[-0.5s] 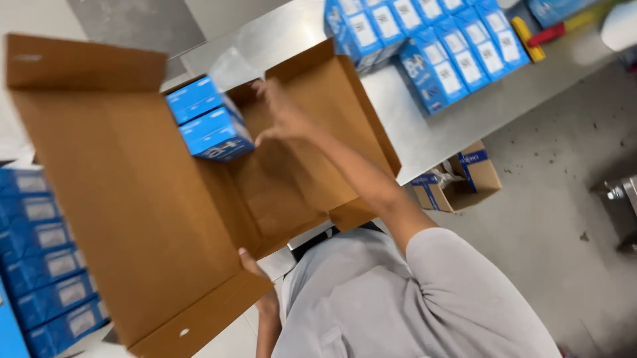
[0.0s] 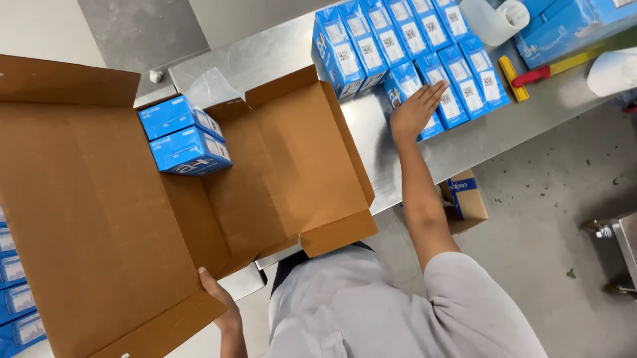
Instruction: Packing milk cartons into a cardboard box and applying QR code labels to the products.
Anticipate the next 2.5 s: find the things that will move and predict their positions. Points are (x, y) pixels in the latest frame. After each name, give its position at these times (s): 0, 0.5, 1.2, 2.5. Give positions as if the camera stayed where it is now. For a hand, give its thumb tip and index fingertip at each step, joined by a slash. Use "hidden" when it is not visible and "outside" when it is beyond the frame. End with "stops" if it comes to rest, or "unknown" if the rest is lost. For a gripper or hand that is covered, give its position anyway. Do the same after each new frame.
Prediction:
blue milk carton: (411, 101) (316, 124) (195, 182) (184, 190)
blue milk carton: (443, 92) (443, 92) (443, 92) (375, 120)
left hand: (204, 272)/(207, 269) (208, 266)/(220, 269) (206, 283)/(211, 269) (183, 280)/(177, 274)
right hand: (393, 102)/(429, 86) (320, 142)/(346, 115) (214, 193)/(230, 163) (342, 147)/(379, 120)

